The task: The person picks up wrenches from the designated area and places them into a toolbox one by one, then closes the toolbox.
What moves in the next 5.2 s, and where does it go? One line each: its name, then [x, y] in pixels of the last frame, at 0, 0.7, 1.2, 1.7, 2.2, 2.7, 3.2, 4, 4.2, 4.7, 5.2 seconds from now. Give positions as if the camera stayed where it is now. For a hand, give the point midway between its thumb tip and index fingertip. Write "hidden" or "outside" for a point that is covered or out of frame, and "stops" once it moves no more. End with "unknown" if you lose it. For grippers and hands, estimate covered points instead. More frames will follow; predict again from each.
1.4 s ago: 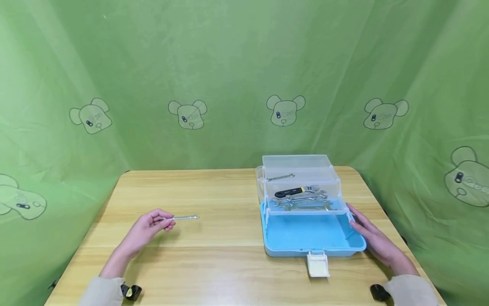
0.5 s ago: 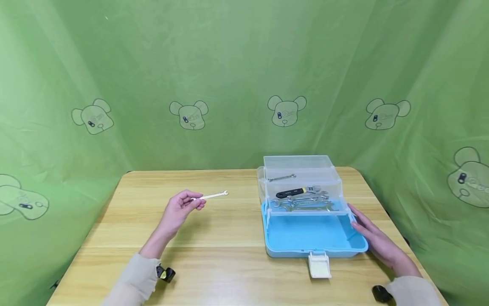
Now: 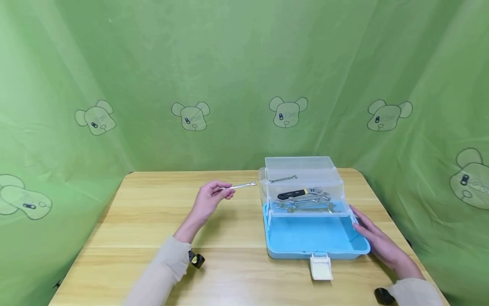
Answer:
small silver wrench: [238, 186] [280, 177] [286, 176] [287, 177] [289, 176] [291, 178] [294, 180] stops
left hand: [243, 187] [282, 178] [294, 177] [295, 178] [295, 178] [297, 179] [297, 181] [279, 195] [271, 200] [266, 183] [273, 182]

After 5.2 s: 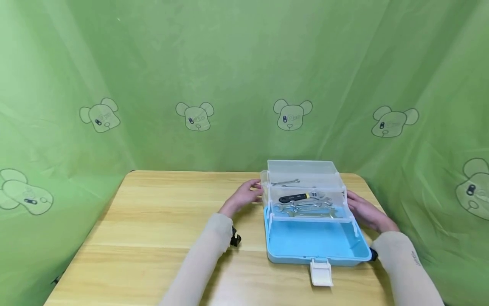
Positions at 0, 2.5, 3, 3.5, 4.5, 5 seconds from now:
left hand: [274, 185] [276, 174] [276, 170] [277, 168] [280, 172] [281, 179]

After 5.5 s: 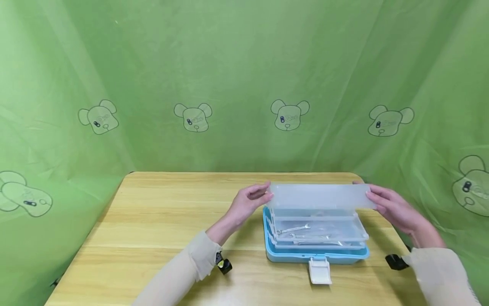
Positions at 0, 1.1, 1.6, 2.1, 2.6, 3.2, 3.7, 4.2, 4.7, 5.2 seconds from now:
blue toolbox with clear lid: [316, 224] [319, 227] [319, 228] [319, 230] [319, 230] [319, 231] [318, 230] [305, 215] [297, 205] [294, 202]
left hand: [283, 189] [284, 214] [285, 223] [284, 229] [285, 228] [285, 227] [285, 227] [276, 210] [270, 198] [271, 193]
right hand: [372, 190] [375, 211] [376, 221] [376, 227] [375, 227] [373, 224] [372, 223] [357, 207] [345, 197] [342, 194]

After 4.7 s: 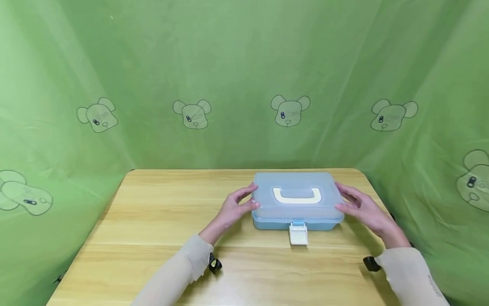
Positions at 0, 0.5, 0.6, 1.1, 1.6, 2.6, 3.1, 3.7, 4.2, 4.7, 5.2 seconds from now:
left hand: [270, 195] [272, 190] [274, 190] [279, 189] [279, 189] unknown
right hand: [347, 193] [344, 191] [344, 191] [344, 191] [344, 193] [313, 231] [311, 231] [312, 229] [313, 225] stops

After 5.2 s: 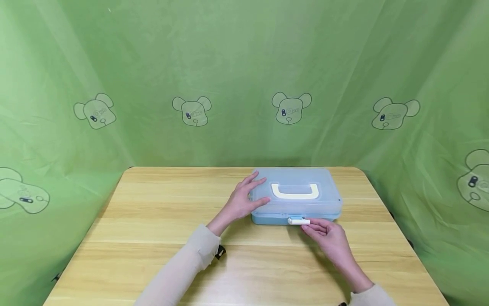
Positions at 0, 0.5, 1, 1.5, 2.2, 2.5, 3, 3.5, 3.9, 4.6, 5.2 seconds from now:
right hand: [314, 222] [315, 218] [314, 215] [317, 213] [320, 203] stops

